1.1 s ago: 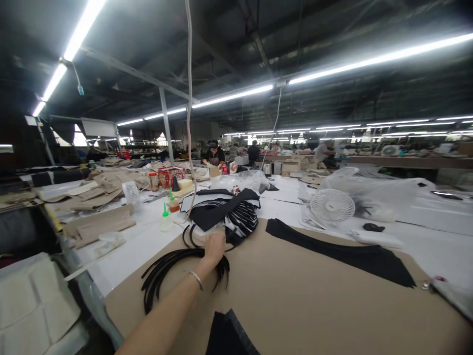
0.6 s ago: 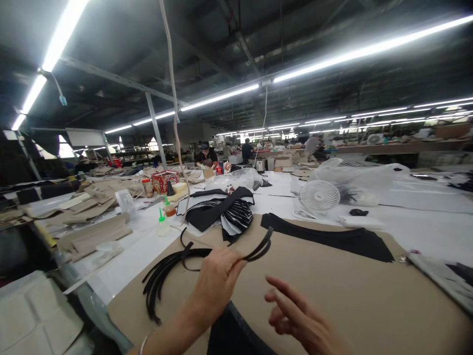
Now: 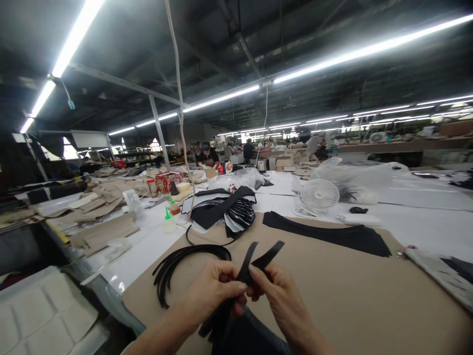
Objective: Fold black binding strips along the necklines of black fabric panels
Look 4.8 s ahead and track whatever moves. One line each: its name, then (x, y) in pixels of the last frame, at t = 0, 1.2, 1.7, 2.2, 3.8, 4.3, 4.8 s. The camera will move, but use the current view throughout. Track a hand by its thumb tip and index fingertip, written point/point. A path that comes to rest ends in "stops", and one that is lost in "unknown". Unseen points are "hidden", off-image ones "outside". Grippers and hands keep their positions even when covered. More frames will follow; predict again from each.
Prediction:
black binding strip: (240, 281) outside outside outside hidden outside outside
left hand: (252, 286)/(246, 291) outside (244, 314)/(236, 323) (250, 321)/(242, 332) unknown

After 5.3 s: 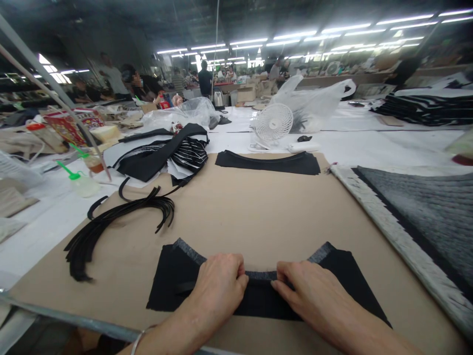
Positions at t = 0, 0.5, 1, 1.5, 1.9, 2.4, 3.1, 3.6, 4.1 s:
left hand: (242, 276)/(243, 282) (240, 274)/(242, 280) (239, 274)/(240, 281) (239, 274)/(240, 281) (239, 273)/(239, 280) (240, 274)/(240, 281) (239, 273)/(239, 281) (238, 274)/(249, 266) (253, 305)/(278, 287)
right hand: (281, 278)/(286, 292) (279, 279)/(284, 291) (279, 278)/(283, 292) (278, 278)/(283, 289) (276, 279)/(283, 292) (276, 280)/(280, 288) (277, 279)/(283, 288) (276, 281)/(284, 278) (298, 282)/(302, 279)

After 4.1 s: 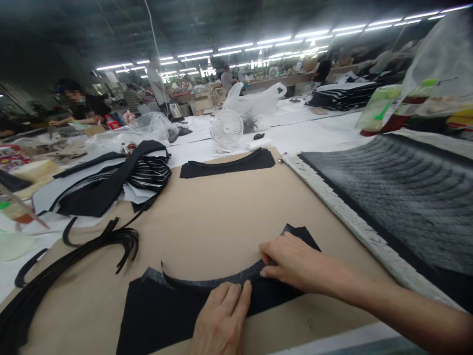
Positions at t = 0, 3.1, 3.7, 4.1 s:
black binding strip: (235, 283) (239, 284) (221, 291) (218, 290)
left hand: (231, 310)/(250, 283) (241, 305)/(246, 295) (187, 289)/(186, 297) (183, 289)/(184, 298)
right hand: (266, 270)/(269, 266) (268, 293)/(240, 289) (249, 298)/(224, 296) (252, 297)/(221, 294)

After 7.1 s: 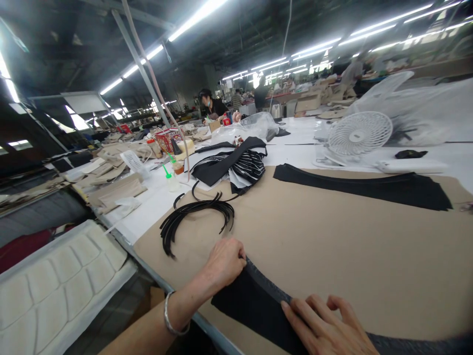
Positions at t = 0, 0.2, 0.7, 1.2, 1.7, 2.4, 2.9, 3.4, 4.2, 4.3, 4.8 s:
black binding strip: (282, 305) (272, 299) (250, 271) (244, 262) (247, 264) (265, 278) (253, 265) (314, 318) stops
black fabric panel with curved neckline: (285, 332) (285, 332) (285, 332) (285, 332) (285, 332) (285, 332) (271, 328) (274, 333) (295, 326) (307, 328) (249, 317)
left hand: (241, 263)/(245, 263) (241, 262)/(244, 259) (234, 254)/(236, 254) (230, 259)/(238, 256) (228, 259)/(237, 259) (226, 265)/(241, 259) (237, 255)/(247, 246) (239, 254)/(244, 260) (228, 253)/(242, 258) (223, 249)/(239, 252) (222, 267)/(236, 260)

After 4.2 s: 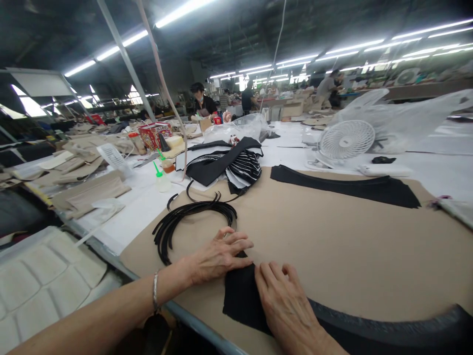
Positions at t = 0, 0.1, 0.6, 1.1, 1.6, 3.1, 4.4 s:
black fabric panel with curved neckline: (314, 328) (326, 329) (267, 326) (263, 322) (260, 325) (270, 327) (281, 325)
left hand: (239, 258)/(254, 263) (233, 254)/(251, 256) (232, 273)/(248, 264) (236, 250)/(244, 251) (235, 251)/(241, 258) (231, 259)/(238, 258) (227, 265)/(239, 259)
right hand: (268, 286)/(255, 277) (268, 284)/(255, 276) (259, 273)/(245, 255) (253, 272)/(243, 257) (256, 276)/(244, 261) (259, 281)/(244, 266) (254, 274)/(242, 266)

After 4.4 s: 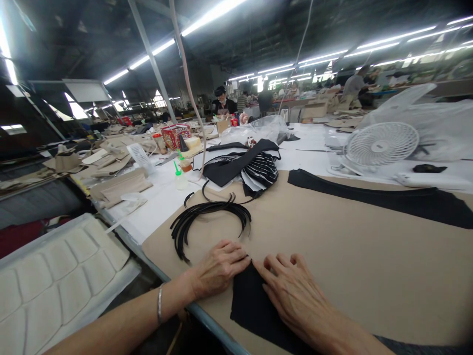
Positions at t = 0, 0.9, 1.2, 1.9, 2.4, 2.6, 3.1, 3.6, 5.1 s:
black fabric panel with curved neckline: (296, 339) outside outside outside outside outside outside outside outside
left hand: (241, 267)/(253, 262) (239, 258)/(253, 261) (258, 274)/(272, 269) (279, 295)/(288, 298) (279, 297)/(294, 310) (282, 298)/(297, 314) (284, 306)/(301, 309) (279, 325)/(302, 314) (323, 338)/(345, 332)
right hand: (269, 280)/(256, 271) (271, 286)/(259, 273) (293, 292)/(282, 278) (310, 317)/(305, 309) (313, 323)/(304, 315) (315, 323)/(309, 325) (315, 324)/(308, 330) (330, 330)/(322, 340) (373, 351)/outside

